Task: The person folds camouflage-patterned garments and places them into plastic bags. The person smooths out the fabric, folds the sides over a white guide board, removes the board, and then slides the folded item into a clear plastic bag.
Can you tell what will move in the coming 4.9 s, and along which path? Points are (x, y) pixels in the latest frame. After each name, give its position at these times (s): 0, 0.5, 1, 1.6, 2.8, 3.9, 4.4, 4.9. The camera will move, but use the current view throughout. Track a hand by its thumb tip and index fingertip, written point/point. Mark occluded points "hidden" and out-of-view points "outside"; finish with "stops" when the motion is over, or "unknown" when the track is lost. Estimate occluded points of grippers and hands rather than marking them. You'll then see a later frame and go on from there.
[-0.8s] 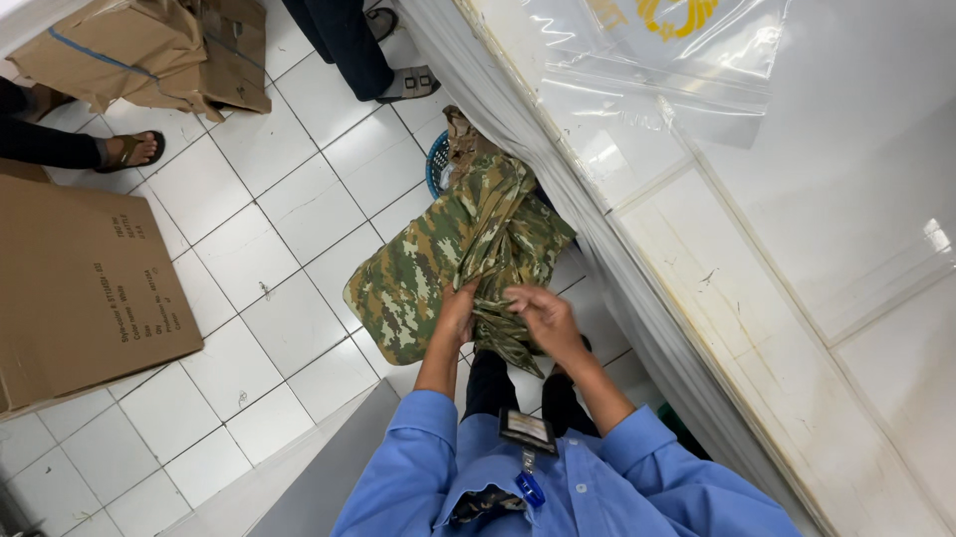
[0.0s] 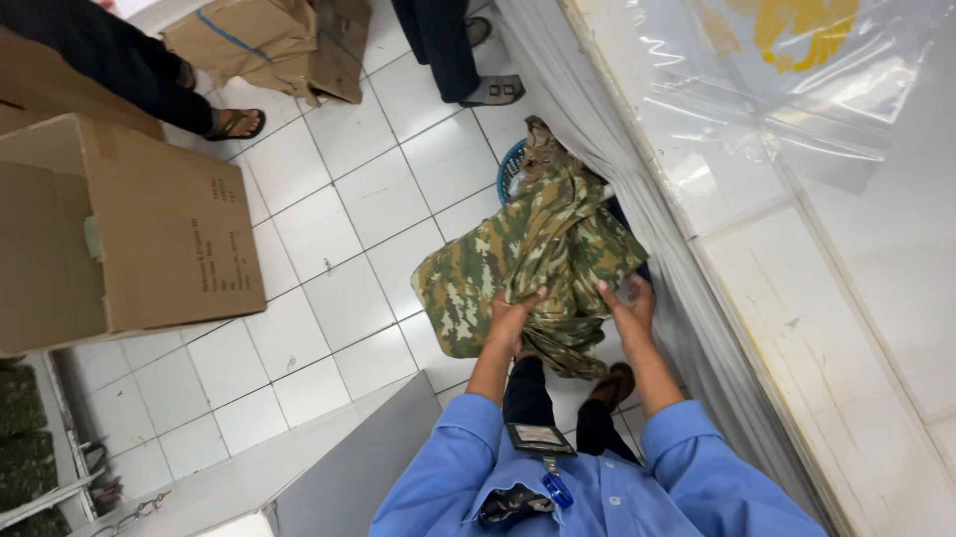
bundle of camouflage shirts: (535, 268) (532, 280) (531, 270) (538, 263) (492, 273) hidden hidden outside
left hand: (551, 298)/(509, 300) (518, 324)/(492, 290) (518, 307)/(496, 297) (545, 294)/(508, 296) (488, 360)/(504, 313) unknown
right hand: (601, 291)/(622, 287) (613, 297)/(615, 296) (570, 309)/(568, 313) (590, 304)/(609, 285) (508, 222)/(514, 229) unknown

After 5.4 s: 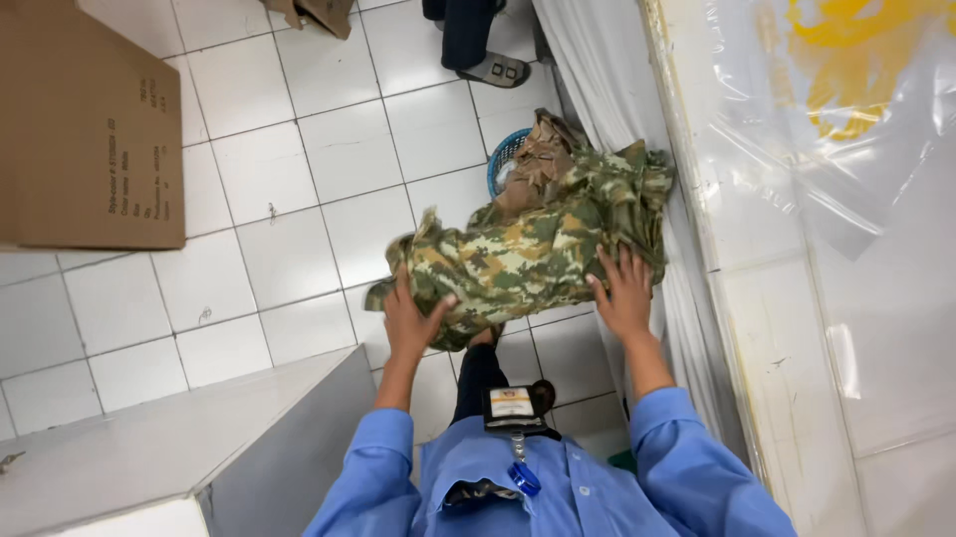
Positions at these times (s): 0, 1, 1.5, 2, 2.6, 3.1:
bundle of camouflage shirts: (523, 257) (558, 238) (575, 229) stops
camouflage T-shirt: (526, 261) (539, 239) (606, 329) outside outside outside
left hand: (455, 307)/(403, 276) (410, 312)/(413, 305) (482, 248)/(488, 257) outside outside outside
right hand: (590, 285)/(601, 257) (709, 266)/(683, 248) (754, 393)/(746, 362) unknown

